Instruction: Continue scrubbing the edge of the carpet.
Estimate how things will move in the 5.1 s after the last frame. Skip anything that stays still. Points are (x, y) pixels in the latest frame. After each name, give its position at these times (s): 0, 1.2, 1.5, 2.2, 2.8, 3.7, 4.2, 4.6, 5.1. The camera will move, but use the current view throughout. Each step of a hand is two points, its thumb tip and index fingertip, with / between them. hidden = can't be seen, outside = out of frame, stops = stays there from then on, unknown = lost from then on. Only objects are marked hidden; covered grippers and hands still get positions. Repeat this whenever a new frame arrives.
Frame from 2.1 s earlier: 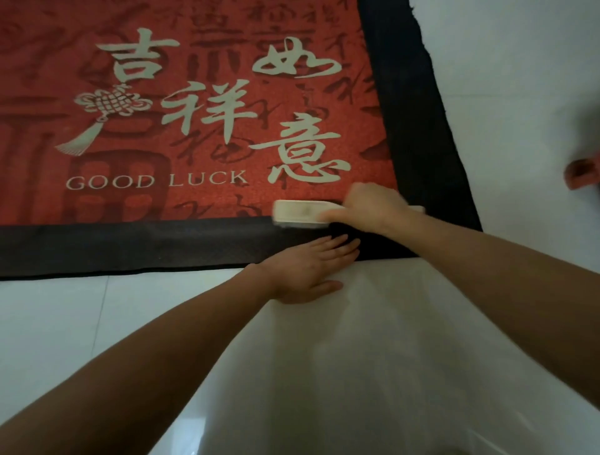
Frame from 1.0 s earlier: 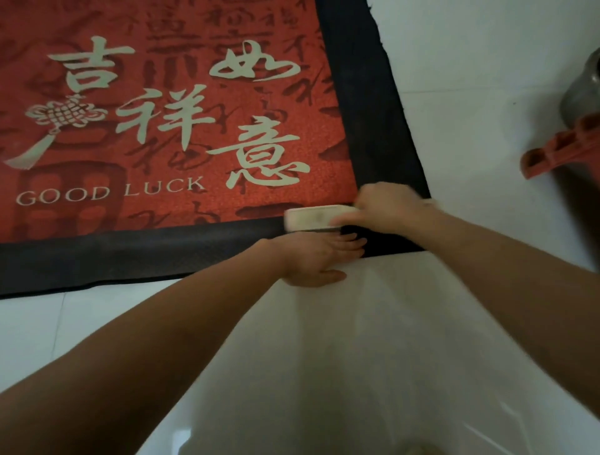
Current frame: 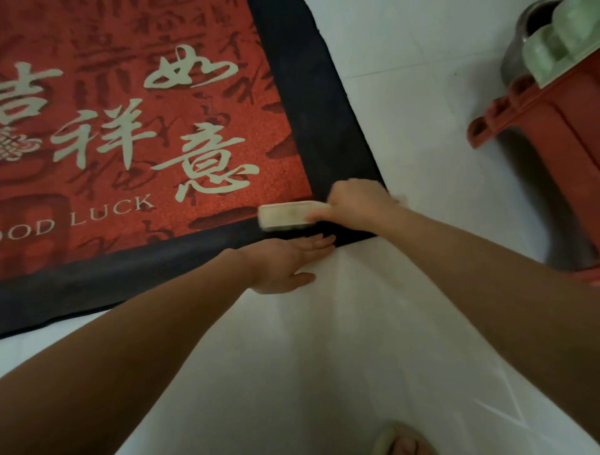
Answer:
cream scrub brush with handle: (294, 215) (321, 204) (309, 201) (251, 223) (310, 186) (257, 216) (305, 196) (294, 217) (318, 229)
left hand: (315, 273)/(336, 241) (288, 247)/(246, 192) (286, 255)/(240, 191) (263, 255)/(218, 195) (257, 264)/(209, 198) (258, 266)/(208, 197) (262, 267)/(218, 197) (269, 260)/(244, 188) (305, 248)/(276, 187)
right hand: (303, 216)/(339, 214) (334, 240)/(322, 199) (326, 236)/(306, 202) (272, 258)/(249, 221) (329, 222)/(320, 203) (291, 240)/(257, 210) (327, 225)/(316, 204) (313, 253)/(298, 225) (353, 269)/(326, 225)

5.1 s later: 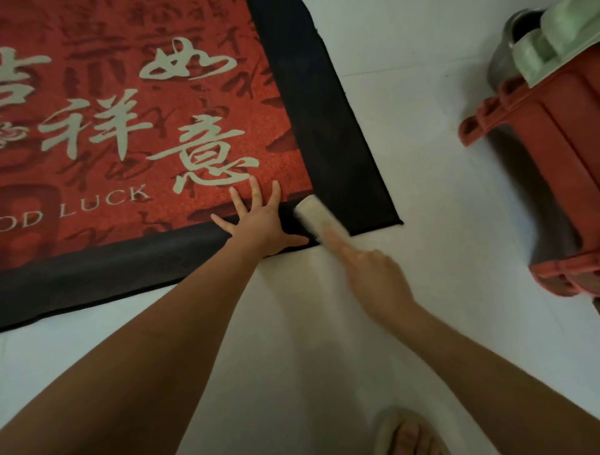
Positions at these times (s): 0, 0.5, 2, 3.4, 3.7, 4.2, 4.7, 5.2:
cream scrub brush with handle: (322, 220) (355, 212) (257, 247) (229, 248) (233, 216) (270, 211) (203, 233) (279, 196)
left hand: (307, 240)/(277, 180) (306, 245)/(277, 181) (260, 257)/(243, 189) (237, 265)/(212, 196) (234, 264)/(206, 195) (217, 266)/(192, 197) (216, 265)/(179, 197) (208, 269)/(178, 199)
right hand: (356, 260)/(329, 216) (365, 259)/(353, 210) (283, 285)/(259, 237) (260, 280)/(228, 240) (268, 232)/(232, 207) (282, 247)/(271, 215) (227, 260)/(203, 230) (294, 228)/(282, 197)

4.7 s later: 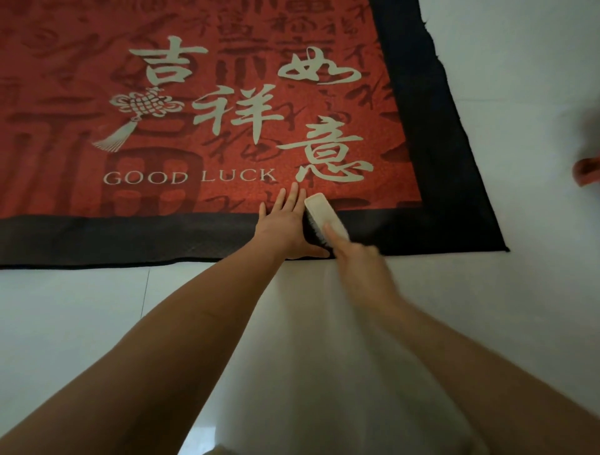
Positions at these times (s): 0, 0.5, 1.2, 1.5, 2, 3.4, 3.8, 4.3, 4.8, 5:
cream scrub brush with handle: (326, 220) (397, 200) (389, 226) (341, 242) (351, 236) (317, 202) (280, 209) (255, 211) (280, 198) (240, 213)
left hand: (326, 251)/(302, 185) (318, 253)/(301, 186) (303, 255)/(296, 189) (302, 256)/(294, 192) (296, 250)/(292, 198) (275, 253)/(249, 186) (269, 255)/(227, 188) (266, 253)/(213, 189) (268, 255)/(214, 189) (261, 250)/(212, 189)
right hand: (343, 248)/(327, 216) (407, 232)/(398, 202) (405, 262)/(393, 223) (371, 288)/(350, 242) (358, 280)/(351, 235) (321, 236)/(318, 201) (286, 247)/(278, 209) (275, 239)/(258, 210) (296, 231)/(286, 197) (254, 241)/(238, 210)

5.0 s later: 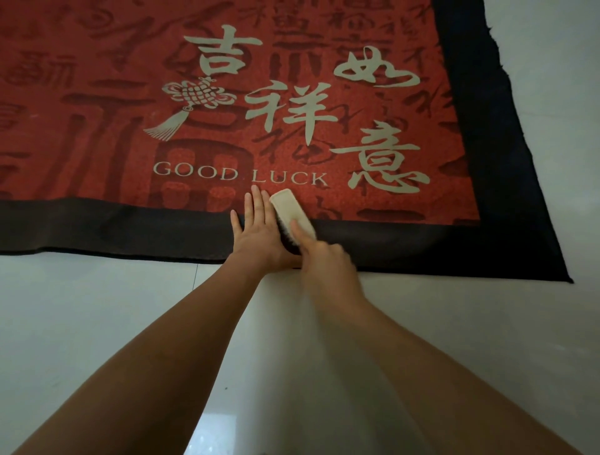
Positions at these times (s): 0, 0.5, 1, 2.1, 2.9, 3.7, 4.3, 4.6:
cream scrub brush with handle: (293, 217) (339, 208) (270, 223) (274, 194) (177, 214) (131, 186) (137, 240) (124, 226)
left hand: (309, 256)/(262, 189) (294, 265)/(246, 191) (285, 256)/(235, 194) (230, 260)/(164, 199) (186, 252)/(106, 216) (188, 258)/(83, 244) (184, 259)/(83, 246) (184, 261)/(85, 244)
right hand: (306, 247)/(292, 214) (350, 245)/(341, 208) (278, 258)/(269, 222) (288, 228)/(279, 201) (192, 247)/(172, 216) (167, 200)/(135, 185) (176, 248)/(136, 235) (157, 242)/(120, 227)

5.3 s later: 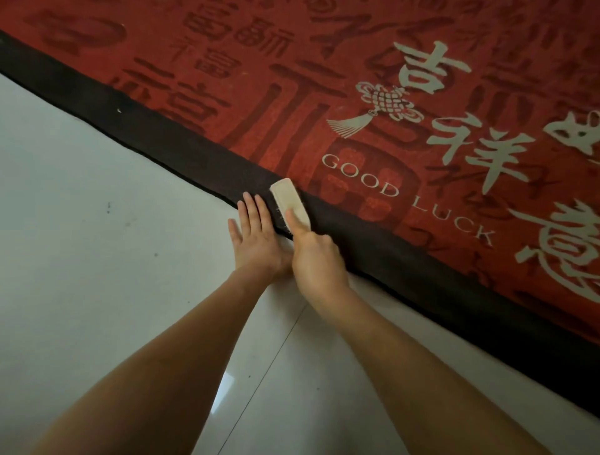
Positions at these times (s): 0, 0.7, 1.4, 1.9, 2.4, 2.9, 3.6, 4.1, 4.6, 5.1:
cream scrub brush with handle: (292, 206) (323, 247) (312, 234) (393, 276) (443, 299) (394, 291) (470, 340) outside (566, 356) outside
left hand: (306, 243)/(255, 195) (252, 214)/(248, 193) (286, 223)/(266, 193) (335, 243)/(326, 206) (371, 255)/(344, 215) (371, 267)/(370, 228) (450, 307)/(457, 268) (496, 335)/(508, 291) (529, 371)/(559, 297) (525, 366)/(555, 295)
right hand: (303, 242)/(288, 206) (354, 299)/(325, 246) (333, 279)/(313, 232) (414, 336)/(403, 280) (433, 350)/(439, 299) (401, 348)/(399, 293) (455, 385)/(482, 344) outside (548, 393)/(563, 355) outside

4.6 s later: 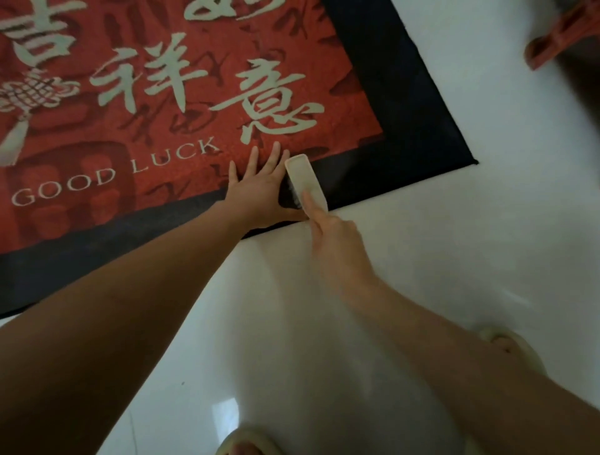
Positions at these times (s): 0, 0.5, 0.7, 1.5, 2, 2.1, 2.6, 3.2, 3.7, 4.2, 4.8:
cream scrub brush with handle: (307, 185) (393, 142) (368, 126) (321, 180) (335, 176) (289, 199) (360, 167) (256, 198) (239, 196) (233, 195) (192, 206)
left hand: (309, 212)/(287, 145) (305, 212)/(284, 145) (327, 223)/(340, 177) (365, 234)/(368, 191) (368, 232)/(371, 191) (370, 234)/(367, 197) (368, 238)/(368, 196) (354, 245)/(358, 219) (296, 251)/(310, 213) (306, 247)/(314, 210) (307, 249)/(316, 214)
right hand: (318, 218)/(307, 185) (404, 169)/(394, 145) (382, 167)/(383, 125) (352, 139)/(362, 150) (360, 153)/(373, 158) (333, 181)/(355, 193) (385, 145)/(402, 159) (305, 183)/(312, 186) (281, 170)/(287, 177) (252, 168)/(273, 168) (213, 168)/(224, 172)

